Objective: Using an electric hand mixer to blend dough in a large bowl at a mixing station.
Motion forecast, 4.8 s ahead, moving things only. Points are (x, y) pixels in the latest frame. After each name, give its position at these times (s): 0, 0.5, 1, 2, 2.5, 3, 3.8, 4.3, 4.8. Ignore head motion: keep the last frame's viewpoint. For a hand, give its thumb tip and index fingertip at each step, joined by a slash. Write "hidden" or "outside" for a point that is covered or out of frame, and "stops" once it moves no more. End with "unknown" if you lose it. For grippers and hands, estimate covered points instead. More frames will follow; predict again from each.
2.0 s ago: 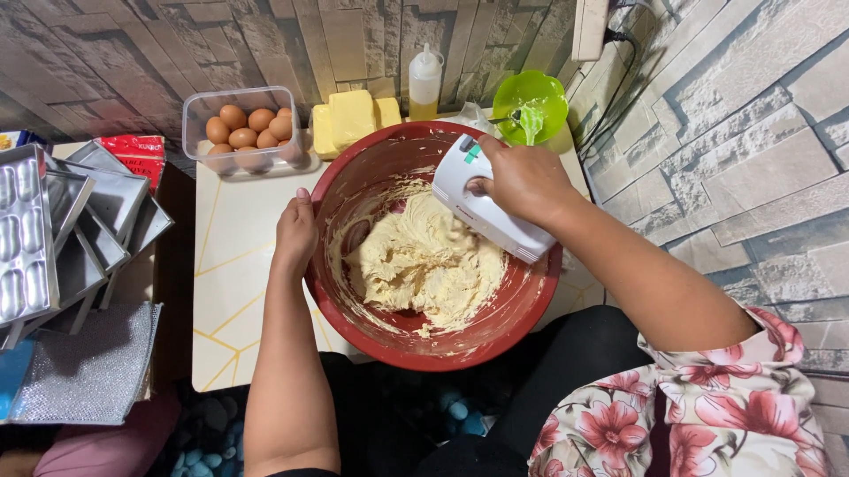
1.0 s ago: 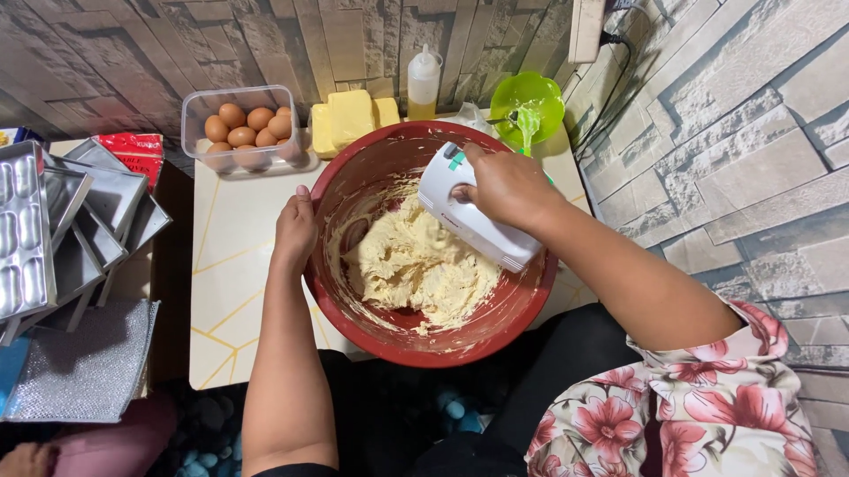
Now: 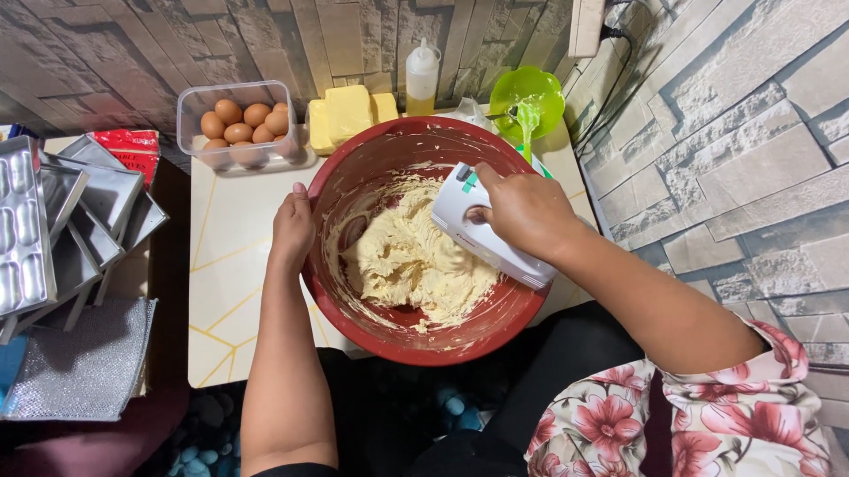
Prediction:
white electric hand mixer: (491, 227) (473, 185) (459, 183) (504, 223) (510, 232) (501, 227) (480, 196) (460, 185) (476, 207)
right hand: (476, 218)/(482, 173) (457, 171)/(472, 129) (444, 170)/(461, 130) (485, 212)/(506, 175) (506, 208)/(501, 175) (490, 207)/(488, 168) (470, 177)/(471, 139) (449, 166)/(453, 130) (458, 187)/(463, 144)

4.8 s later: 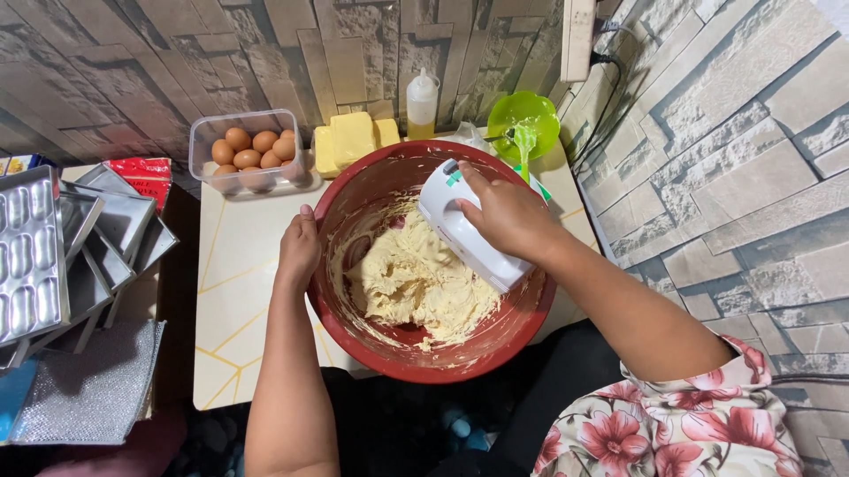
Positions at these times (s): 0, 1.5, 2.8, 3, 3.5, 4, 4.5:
white electric hand mixer: (475, 225) (469, 208) (510, 265) (514, 272) (506, 247) (484, 225) (456, 212)
right hand: (458, 207)/(462, 166) (465, 191)/(471, 157) (502, 245)/(501, 204) (499, 251)/(499, 210) (500, 230)/(503, 195) (477, 207)/(484, 173) (452, 198)/(458, 164)

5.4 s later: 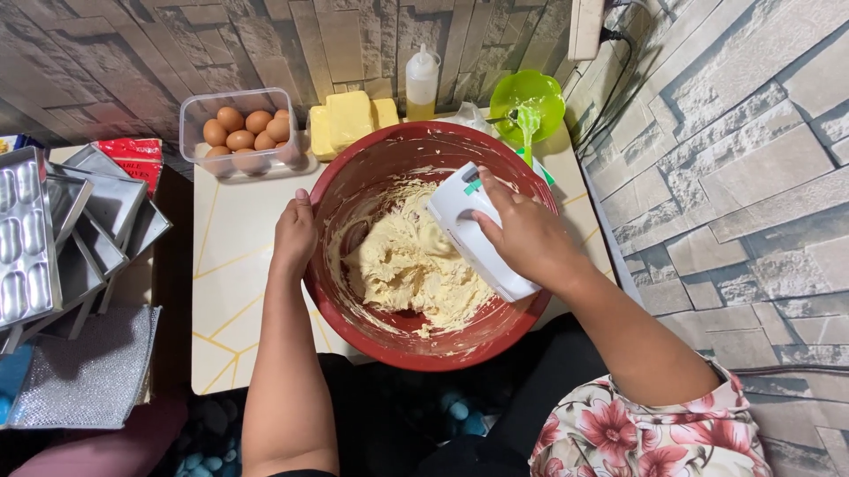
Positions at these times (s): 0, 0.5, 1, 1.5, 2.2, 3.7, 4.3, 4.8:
white electric hand mixer: (484, 231) (509, 263) (512, 257) (489, 227) (463, 202) (511, 258) (494, 234) (485, 217)
right hand: (475, 212)/(479, 169) (494, 243)/(494, 197) (502, 236)/(504, 194) (479, 211)/(483, 169) (459, 186)/(466, 150) (496, 234)/(497, 195) (486, 218)/(489, 179) (478, 203)/(484, 164)

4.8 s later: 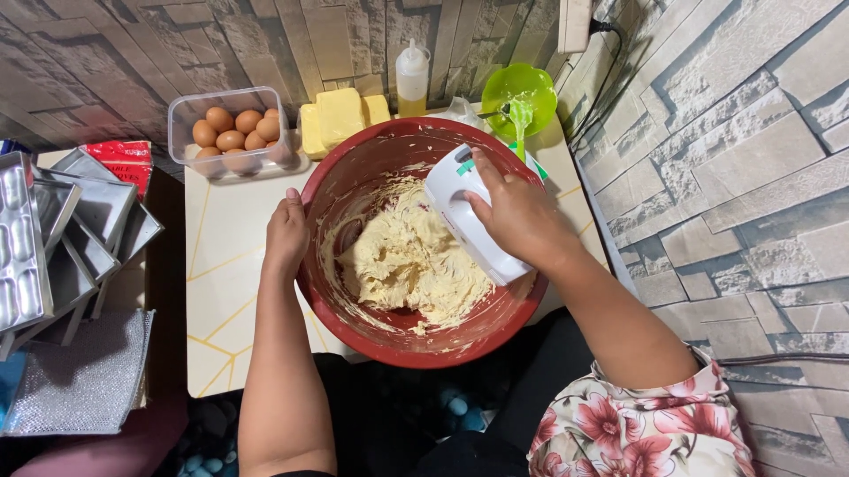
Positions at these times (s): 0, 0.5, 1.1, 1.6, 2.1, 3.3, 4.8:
white electric hand mixer: (478, 213) (455, 200) (453, 215) (483, 233) (507, 243) (482, 214) (454, 208)
right hand: (470, 199)/(475, 159) (451, 187)/(460, 148) (447, 200)/(453, 156) (479, 218)/(485, 174) (497, 222)/(499, 181) (476, 195)/(481, 159) (444, 193)/(451, 149)

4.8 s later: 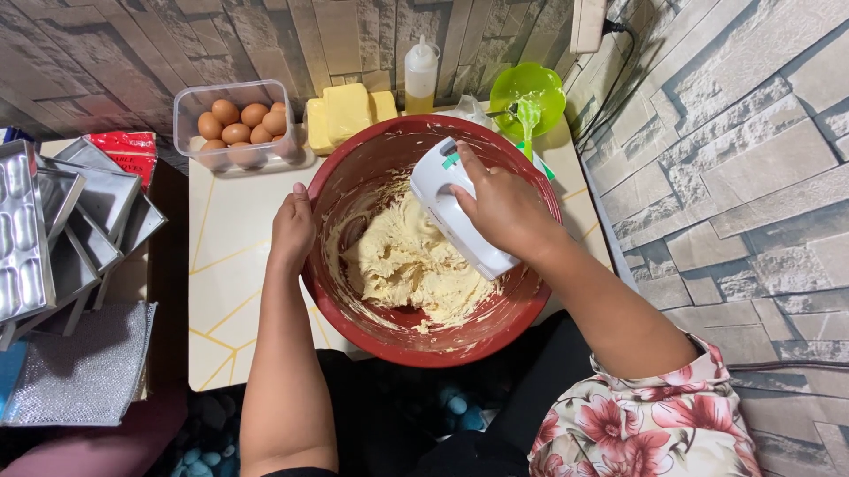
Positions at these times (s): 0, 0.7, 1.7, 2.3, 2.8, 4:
white electric hand mixer: (463, 207) (511, 239) (497, 225) (477, 206) (462, 199) (480, 229)
right hand: (454, 191)/(461, 147) (503, 220)/(504, 178) (491, 208)/(496, 172) (470, 192)/(477, 153) (459, 183)/(468, 145) (475, 211)/(480, 169)

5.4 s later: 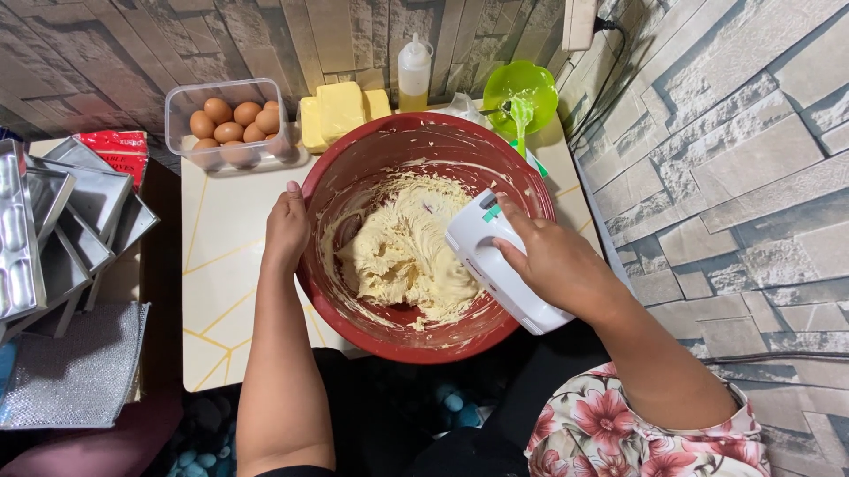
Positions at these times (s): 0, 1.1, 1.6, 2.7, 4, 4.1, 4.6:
white electric hand mixer: (507, 260) (494, 232) (476, 212) (474, 205) (509, 250) (512, 252) (501, 235)
right hand: (498, 242)/(498, 200) (488, 213)/(493, 174) (475, 200)/(481, 160) (473, 193)/(479, 153) (499, 232)/(491, 194) (497, 234)/(492, 194) (490, 218)/(487, 178)

